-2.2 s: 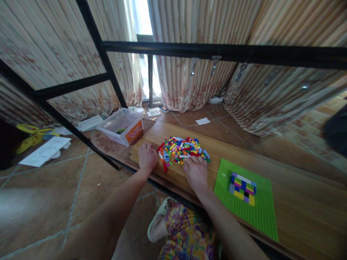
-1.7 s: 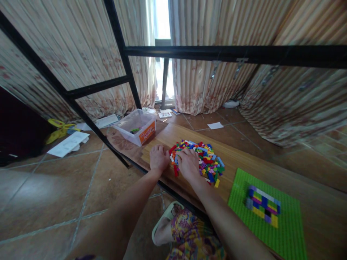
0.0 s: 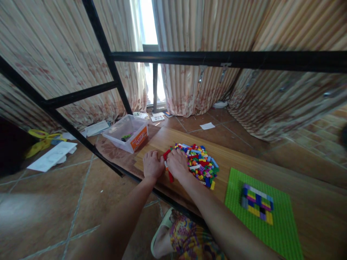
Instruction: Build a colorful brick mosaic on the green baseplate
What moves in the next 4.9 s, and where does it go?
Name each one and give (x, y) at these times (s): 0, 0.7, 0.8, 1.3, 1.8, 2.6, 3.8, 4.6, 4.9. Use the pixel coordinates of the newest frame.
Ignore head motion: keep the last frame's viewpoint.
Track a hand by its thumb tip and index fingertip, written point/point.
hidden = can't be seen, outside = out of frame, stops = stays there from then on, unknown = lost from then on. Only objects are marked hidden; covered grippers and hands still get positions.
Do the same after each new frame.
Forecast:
small pale pink brick: hidden (236, 195) (247, 197) (246, 194) (247, 195) (247, 197) hidden hidden hidden
right hand: (169, 158)/(169, 159) (239, 197)/(235, 197) (251, 199)/(248, 199) (250, 196)/(245, 196) (251, 197)/(245, 197) (291, 218)/(283, 213) (242, 203)/(237, 195) (205, 154)/(205, 156) (211, 155)/(209, 155)

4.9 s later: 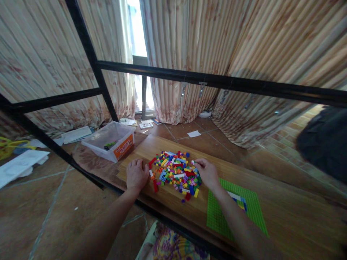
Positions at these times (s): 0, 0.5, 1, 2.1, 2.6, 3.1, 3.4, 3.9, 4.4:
small white brick: (193, 162) (203, 207) outside (194, 209) (195, 211) hidden hidden hidden hidden
blue square brick: (188, 155) (188, 155) (188, 155) (188, 155) (188, 155) (188, 155) (188, 153) (197, 161) (194, 211)
small orange brick: hidden hidden hidden hidden hidden hidden hidden (196, 160) (190, 214)
left hand: (145, 165)/(143, 161) (150, 171)/(149, 166) outside (200, 212)/(194, 210) (196, 210)/(193, 212) (178, 192)/(181, 192) (179, 194)/(183, 190) (179, 189)/(178, 183) (192, 208)/(191, 209)
right hand: (194, 163)/(193, 163) (208, 209)/(206, 207) outside (197, 207)/(192, 206) (199, 208)/(193, 208) (194, 171)/(191, 171) (187, 155)/(188, 152) (197, 161)/(195, 161) (199, 207)/(192, 203)

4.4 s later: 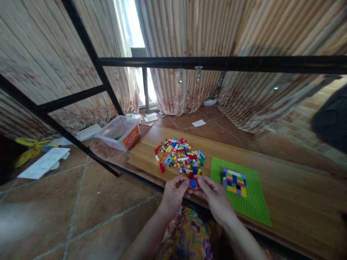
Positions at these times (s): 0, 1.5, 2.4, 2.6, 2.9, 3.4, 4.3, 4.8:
blue square brick: (193, 184) (196, 170) hidden hidden hidden hidden hidden hidden
small orange brick: (190, 187) (189, 180) (193, 185) (189, 182) (191, 179) (207, 193) hidden hidden
left hand: (192, 182)/(191, 184) (193, 181)/(188, 181) (197, 188)/(192, 188) (194, 183)/(188, 183) (193, 182)/(192, 182) (206, 197)/(208, 197) (178, 176)/(179, 175) (181, 172)/(181, 172)
right hand: (197, 181)/(192, 180) (197, 168)/(194, 171) (195, 167)/(194, 167) (193, 163)/(191, 160) (194, 180)/(189, 178) (211, 193)/(205, 191) (196, 179)/(192, 179) (198, 179)/(194, 177)

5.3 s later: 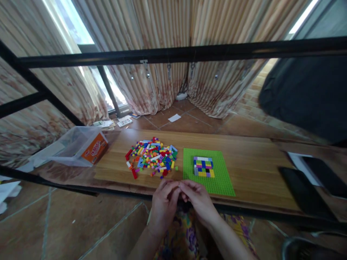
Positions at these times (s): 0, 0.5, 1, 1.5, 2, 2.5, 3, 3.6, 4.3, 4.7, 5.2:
small lavender brick: (179, 185) (219, 172) (213, 166) (213, 167) (212, 165) (211, 165) (212, 167) hidden hidden hidden hidden
left hand: (179, 189)/(183, 186) (192, 183)/(195, 176) (196, 178)/(197, 170) (197, 179)/(198, 170) (197, 179)/(198, 170) (196, 179)/(198, 170) (193, 179)/(197, 164) (194, 177)/(196, 163) (195, 180)/(195, 163) (163, 192)/(164, 179) (165, 173)/(164, 171)
right hand: (179, 184)/(177, 187) (218, 173)/(216, 173) (214, 166)/(210, 165) (212, 167)/(212, 163) (212, 164)/(212, 163) (211, 162)/(211, 165) (234, 174)/(227, 174) (233, 177)/(225, 177) (230, 178)/(225, 176) (230, 179)/(227, 178) (230, 180)/(227, 178)

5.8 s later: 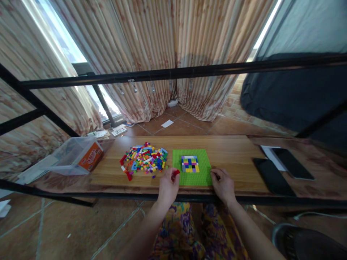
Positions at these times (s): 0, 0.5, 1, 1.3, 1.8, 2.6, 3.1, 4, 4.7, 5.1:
red brick: (176, 173) (185, 168) (186, 162) (186, 163) stops
left hand: (177, 175)/(178, 174) (185, 170)/(187, 169) (187, 165)/(187, 167) (186, 165)/(187, 168) (181, 166)/(184, 165) (189, 168)/(186, 168) (188, 167)/(186, 169) (184, 166)/(184, 166) stops

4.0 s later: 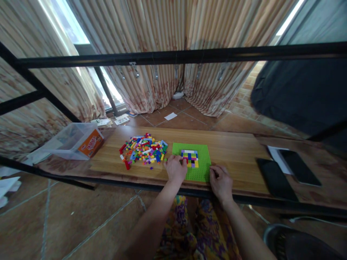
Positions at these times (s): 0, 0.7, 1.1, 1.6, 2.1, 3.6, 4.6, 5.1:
red brick: hidden hidden hidden hidden hidden (154, 151) (192, 167) (194, 163)
left hand: (184, 160)/(184, 160) (184, 159)/(185, 162) (185, 159)/(185, 162) (164, 159)/(167, 166) (123, 163)/(126, 165) (115, 156)/(117, 156) stops
right hand: (212, 170)/(209, 168) (212, 169)/(209, 169) (212, 169)/(208, 169) (190, 170)/(186, 162) (182, 172)/(181, 161) (154, 151)/(151, 152) (194, 165)/(192, 165) (196, 161)/(193, 159)

